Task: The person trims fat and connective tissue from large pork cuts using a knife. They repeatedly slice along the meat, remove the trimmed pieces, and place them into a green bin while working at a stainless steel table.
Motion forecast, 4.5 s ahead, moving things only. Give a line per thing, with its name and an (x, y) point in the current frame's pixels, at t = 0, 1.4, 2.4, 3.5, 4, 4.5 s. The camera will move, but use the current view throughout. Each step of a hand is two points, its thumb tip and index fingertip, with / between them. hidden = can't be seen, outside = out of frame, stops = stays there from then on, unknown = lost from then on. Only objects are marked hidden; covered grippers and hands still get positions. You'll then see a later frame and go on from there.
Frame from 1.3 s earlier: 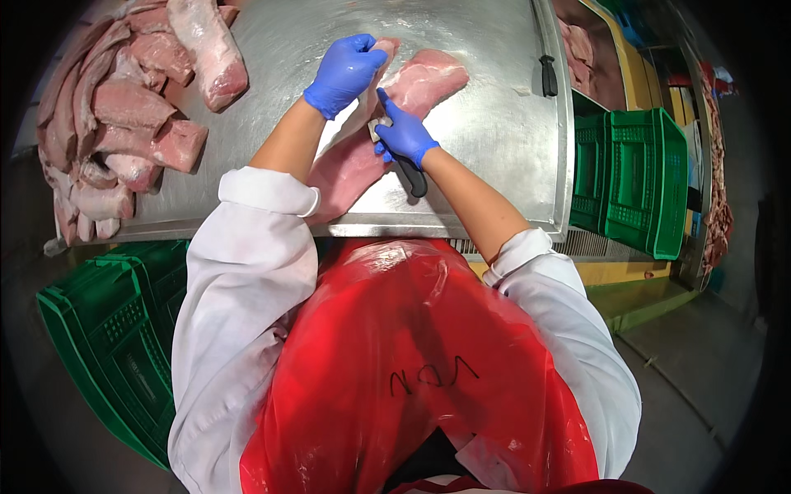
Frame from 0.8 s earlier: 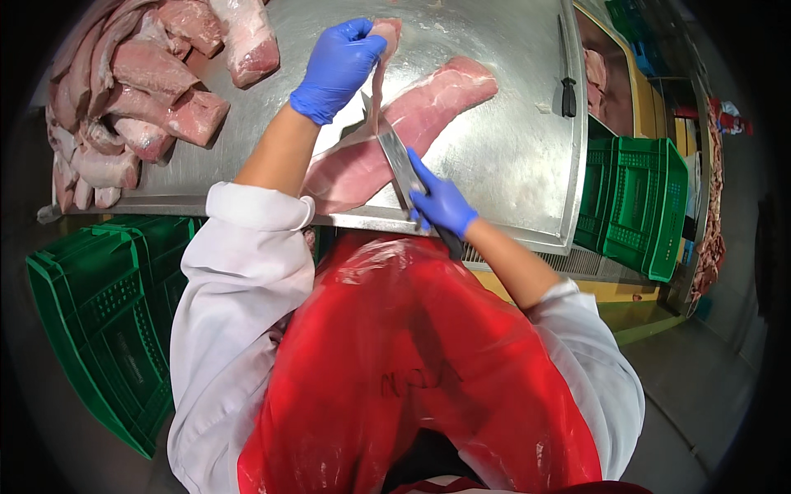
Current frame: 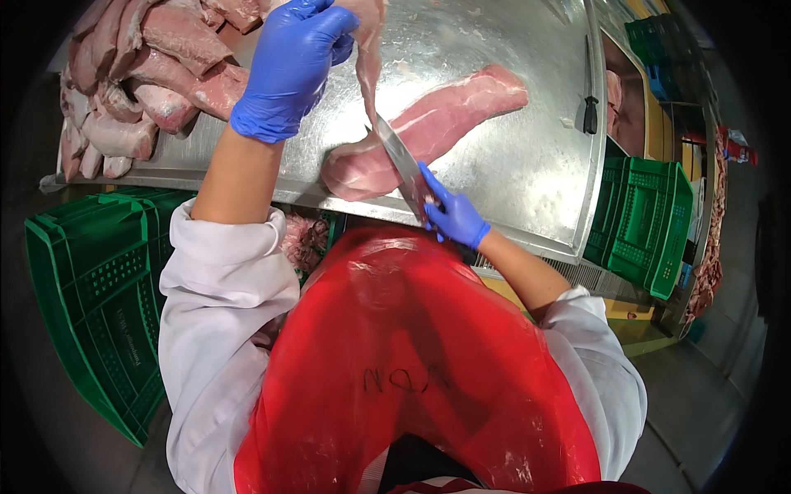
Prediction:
black-handled butcher knife: (412, 183) (450, 168) (467, 92) (532, 192) (461, 111) (453, 134)
long pork loin: (424, 130) (424, 130) (447, 111) (458, 121) stops
long strip of pork trimming: (368, 52) (692, 160) hidden hidden hidden hidden
right hand: (422, 196)/(417, 157) (457, 187)/(450, 140) (471, 109)/(474, 74) (529, 213)/(538, 170) (458, 125)/(470, 93) (455, 149)/(460, 115)

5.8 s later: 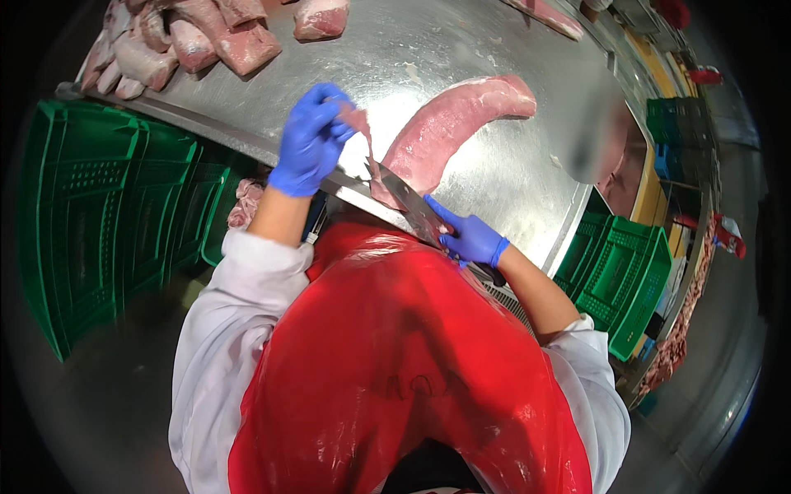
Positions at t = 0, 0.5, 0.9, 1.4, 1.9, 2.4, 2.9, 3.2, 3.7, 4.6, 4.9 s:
black-handled butcher knife: (423, 219) (461, 146) (517, 119) (516, 154) (521, 116) (525, 151) (521, 167) (503, 166) (491, 156) (448, 128) (445, 170)
long pork loin: (439, 127) (439, 127) (439, 127) (462, 140) (460, 141) (442, 135) stops
small strip of pork trimming: (360, 126) (218, 228) hidden hidden hidden hidden hidden hidden hidden hidden hidden
thin strip of pork trimming: hidden hidden hidden hidden hidden (502, 104) (505, 102) (498, 96) (494, 85) (476, 56) (465, 44)
left hand: (338, 108)/(336, 110) (193, 227)/(191, 229) (383, 96)/(381, 85) (505, 113)/(496, 109) (504, 109)/(499, 105) (503, 110)/(497, 105) (507, 109)/(499, 103) (501, 99)/(493, 94) (495, 84)/(494, 85) (480, 42)/(483, 46) (463, 22)/(469, 25)
right hand: (441, 231)/(426, 191) (463, 160)/(463, 121) (514, 125)/(532, 104) (508, 168)/(533, 149) (523, 138)/(532, 113) (529, 171)/(530, 139) (521, 172)/(524, 140) (505, 170)/(511, 142) (492, 155)/(498, 127) (450, 133)/(460, 107) (447, 181)/(453, 145)

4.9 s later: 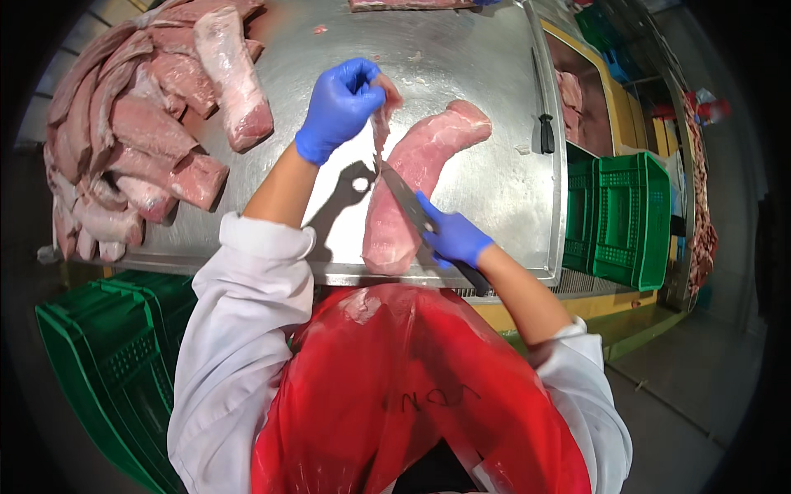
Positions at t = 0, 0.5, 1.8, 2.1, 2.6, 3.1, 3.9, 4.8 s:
black-handled butcher knife: (423, 224) (442, 202) (505, 266) (513, 287) (528, 302) (561, 296) (519, 271) (485, 180)
black-handled honing steel: (544, 110) (544, 110) (544, 110) (544, 110) (544, 110) (519, 100) (480, 210) (478, 218)
long pork loin: (410, 177) (410, 177) (467, 130) (627, 93) (612, 134) hidden hidden hidden
pork loin half: hidden hidden (493, 138) (463, 151) (533, 148) hidden hidden hidden
thin strip of pork trimming: (384, 111) (249, 305) hidden hidden hidden hidden hidden hidden
left hand: (371, 90)/(378, 88) (220, 315)/(217, 312) (490, 90)/(490, 91) (479, 145)/(463, 101) (526, 112)/(522, 104) (513, 133)/(503, 114) (450, 254)/(439, 247) (450, 260)/(440, 256)
right hand: (429, 234)/(420, 195) (452, 218)/(440, 181) (503, 288)/(517, 260) (504, 308)/(529, 284) (519, 321)/(540, 298) (549, 316)/(562, 305) (523, 289)/(521, 251) (491, 195)/(490, 165)

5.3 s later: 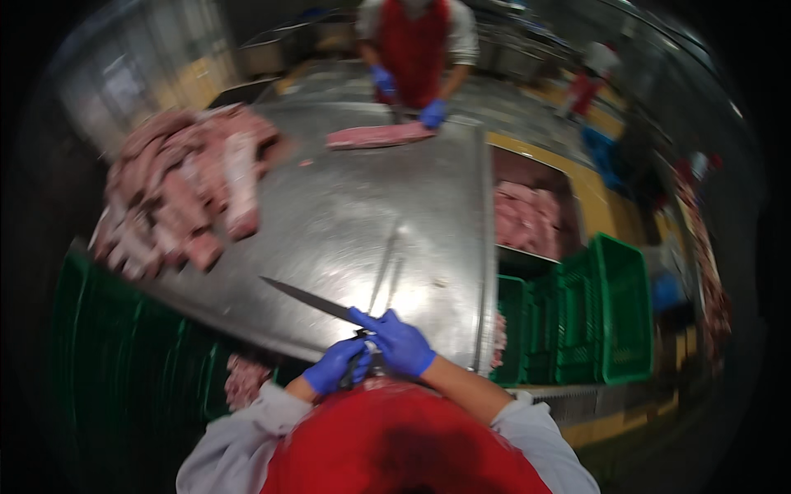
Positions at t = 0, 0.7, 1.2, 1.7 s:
black-handled butcher knife: (340, 314) (474, 249) (440, 311) (486, 343)
black-handled honing steel: (382, 296) (425, 296) (443, 345) (444, 245)
left hand: (363, 342)/(367, 356) (371, 337)/(364, 327) (387, 369)/(381, 359) (437, 280)/(434, 272)
right hand: (371, 342)/(356, 310) (468, 273)/(462, 279) (440, 331)/(439, 344) (478, 362)/(474, 371)

